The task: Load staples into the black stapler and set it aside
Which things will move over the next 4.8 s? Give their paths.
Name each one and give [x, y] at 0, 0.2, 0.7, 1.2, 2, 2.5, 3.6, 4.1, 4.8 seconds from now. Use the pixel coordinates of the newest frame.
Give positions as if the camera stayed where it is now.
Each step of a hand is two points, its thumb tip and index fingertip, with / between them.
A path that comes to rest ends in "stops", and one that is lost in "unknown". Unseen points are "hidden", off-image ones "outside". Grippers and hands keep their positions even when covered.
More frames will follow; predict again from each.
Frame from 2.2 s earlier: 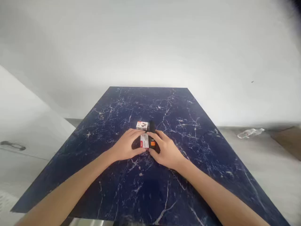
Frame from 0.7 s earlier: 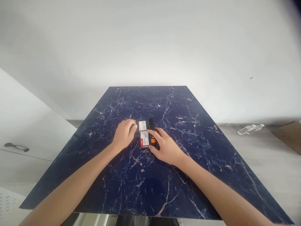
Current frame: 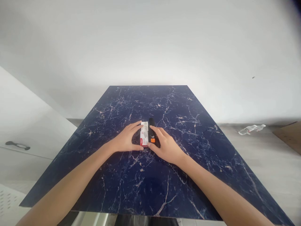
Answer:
black stapler with orange button: [152, 131] [152, 131] [152, 131] [152, 131] [152, 131] [152, 131] [161, 127] [199, 113] [199, 112]
small white box with product picture: [144, 126] [142, 125] [134, 127] [140, 126] [132, 129] [133, 126] [154, 123] [192, 113] [192, 113]
red and white staple box: [144, 138] [144, 138] [144, 138] [144, 138] [144, 138] [144, 138] [154, 133] [192, 119] [192, 117]
left hand: [144, 147]/[145, 125] [137, 131]/[141, 128] [134, 130]/[137, 126] [135, 131]/[141, 126] [134, 131]/[136, 127] [135, 131]/[135, 125] [155, 147]/[155, 118] [195, 130]/[191, 109] [193, 129]/[192, 109]
right hand: [151, 143]/[150, 126] [151, 143]/[149, 126] [151, 142]/[149, 126] [151, 143]/[149, 126] [151, 143]/[148, 126] [151, 143]/[148, 126] [162, 134]/[159, 121] [197, 117]/[202, 108] [191, 119]/[202, 106]

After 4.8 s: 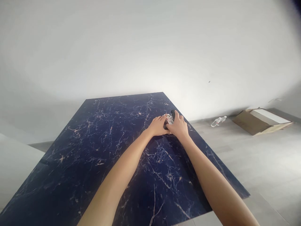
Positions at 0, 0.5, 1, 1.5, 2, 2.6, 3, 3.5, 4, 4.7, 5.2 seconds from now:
black stapler with orange button: [174, 116] [174, 116] [179, 115] [182, 114] [183, 115] [184, 118] stops
small white box with product picture: [169, 117] [169, 117] [169, 117] [175, 116] stops
red and white staple box: [169, 122] [170, 121] [172, 121] [178, 120] [179, 122] [180, 125] stops
left hand: [172, 133]/[168, 114] [171, 133]/[167, 114] [173, 132]/[170, 118] [177, 131]/[176, 118] [172, 125]/[173, 123] unknown
right hand: [168, 123]/[176, 111] [168, 119]/[176, 111] [172, 119]/[180, 111] [176, 120]/[183, 110] [178, 116]/[181, 109] [128, 154]/[123, 136] [133, 177]/[129, 145] [134, 184]/[124, 163] [134, 183]/[124, 164] [134, 181]/[124, 164] [140, 167]/[129, 158]

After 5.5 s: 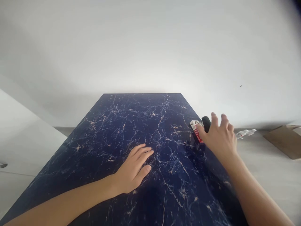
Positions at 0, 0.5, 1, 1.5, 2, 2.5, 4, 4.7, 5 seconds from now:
black stapler with orange button: [206, 124] [206, 126] [152, 126] [115, 128] [117, 129] [118, 129] [108, 127] stops
small white box with product picture: [194, 124] [194, 125] [145, 125] [110, 125] [112, 125] [113, 125] [107, 120] stops
red and white staple box: [199, 133] [198, 134] [144, 136] [108, 137] [109, 135] [108, 135] hidden hidden hidden
red and white staple box: [201, 141] [199, 141] [144, 145] [108, 144] [108, 144] [107, 144] hidden hidden [91, 140]
left hand: [149, 167]/[154, 151] [146, 166]/[149, 147] [119, 135]/[121, 125] [106, 129]/[112, 126] [116, 138]/[118, 127] [116, 138]/[119, 128] [106, 133]/[106, 121] [105, 130]/[102, 124] [96, 126]/[96, 122]
right hand: [196, 125]/[211, 113] [201, 129]/[206, 130] [147, 132]/[151, 127] [119, 121]/[122, 118] [118, 122]/[119, 124] [121, 120]/[122, 124] [125, 127]/[119, 127] [128, 121]/[125, 118] [119, 127]/[116, 123]

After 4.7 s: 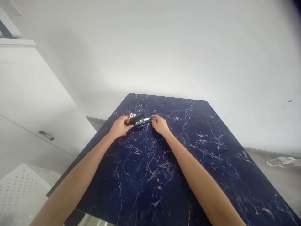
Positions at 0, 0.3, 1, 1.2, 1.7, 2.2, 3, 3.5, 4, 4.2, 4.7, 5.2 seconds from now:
black stapler with orange button: [135, 121] [137, 122] [138, 121] [137, 121] [137, 121] [137, 121] [144, 125] [166, 142] stops
small white box with product picture: [133, 116] [133, 116] [133, 116] [133, 116] [133, 116] [133, 116] [142, 115] [162, 134] [164, 132] stops
red and white staple box: hidden hidden [115, 123] [118, 123] [124, 123] [124, 121] hidden hidden hidden hidden hidden hidden
red and white staple box: hidden [123, 131] [123, 131] [123, 131] [123, 131] [123, 131] [129, 131] [144, 158] [145, 156] stops
silver strip of staples: hidden hidden [144, 128] [144, 128] [144, 128] [144, 128] [144, 128] [144, 128] [144, 128] [144, 128] [169, 162] [182, 143]
left hand: [133, 125]/[131, 120] [127, 120]/[127, 116] [133, 123]/[134, 118] [120, 116]/[122, 116] [123, 118]/[125, 117] [126, 121]/[126, 121] [141, 118]/[144, 116] [164, 147]/[168, 138] [159, 145]/[163, 138] [158, 143]/[162, 136] stops
right hand: [154, 121]/[151, 118] [146, 125]/[144, 120] [146, 126]/[145, 115] [147, 125]/[146, 116] [149, 125]/[146, 118] [151, 126]/[146, 119] [156, 136]/[153, 126] [165, 156]/[162, 157] [180, 147]/[179, 140] [175, 149]/[174, 146] [177, 161]/[169, 160] [184, 145]/[181, 141]

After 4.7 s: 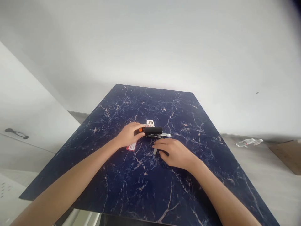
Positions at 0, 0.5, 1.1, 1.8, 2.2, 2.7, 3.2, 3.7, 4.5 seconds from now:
silver strip of staples: [155, 151] [168, 132] [163, 134] [165, 148] [164, 136] [168, 134] [166, 134] [170, 132] [173, 128]
right hand: [161, 149]/[154, 148] [168, 133]/[166, 130] [166, 135]/[163, 134] [167, 145]/[165, 146] [167, 138]/[166, 138] [172, 135]/[171, 136] [172, 134]/[169, 136] [173, 132]/[169, 131] [175, 128]/[175, 129]

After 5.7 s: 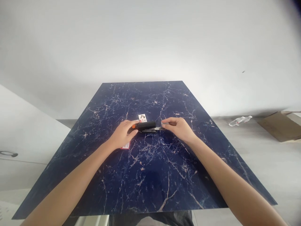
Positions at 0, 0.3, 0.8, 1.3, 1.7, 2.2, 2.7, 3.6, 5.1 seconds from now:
black stapler with orange button: [145, 126] [145, 126] [145, 127] [145, 127] [145, 126] [154, 131] stops
red and white staple box: [136, 121] [136, 121] [136, 121] [136, 121] [136, 121] [136, 121] [134, 125] [129, 137] [146, 137]
red and white staple box: [125, 146] [125, 146] [125, 146] [125, 146] [125, 144] [126, 141] [145, 140] [145, 140] hidden
left hand: [137, 130]/[139, 122] [137, 130]/[139, 122] [137, 130]/[139, 122] [138, 131]/[140, 122] [143, 133]/[142, 122] [128, 147]/[135, 134] [138, 130]/[140, 123] [129, 142]/[133, 127] [146, 147]/[150, 128]
right hand: [163, 125]/[161, 122] [162, 127]/[159, 124] [161, 130]/[158, 127] [153, 142]/[158, 140] [149, 144]/[151, 141] [158, 126]/[158, 129] [154, 131]/[156, 133] [154, 131]/[156, 134] [154, 132]/[158, 136]

